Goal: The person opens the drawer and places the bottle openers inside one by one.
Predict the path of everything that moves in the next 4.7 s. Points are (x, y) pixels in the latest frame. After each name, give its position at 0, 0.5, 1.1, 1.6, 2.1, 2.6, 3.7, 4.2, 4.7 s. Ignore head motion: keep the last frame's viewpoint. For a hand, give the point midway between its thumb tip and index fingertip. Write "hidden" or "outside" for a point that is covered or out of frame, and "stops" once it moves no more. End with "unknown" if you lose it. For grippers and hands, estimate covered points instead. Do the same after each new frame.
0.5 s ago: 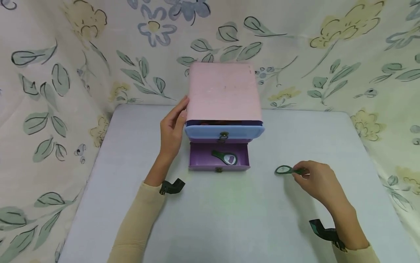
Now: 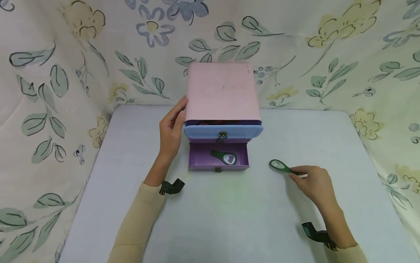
green bottle opener: (284, 168) (268, 163) (253, 158) (233, 155) (227, 155) (222, 158) (220, 158) (220, 158) hidden
right hand: (291, 175) (275, 170) (260, 162) (241, 158) (231, 157) (228, 154) (220, 180) (216, 177) (217, 167)

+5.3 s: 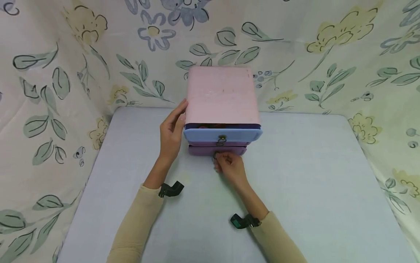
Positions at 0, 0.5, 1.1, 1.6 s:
right hand: (216, 157) (217, 157) (234, 164) unknown

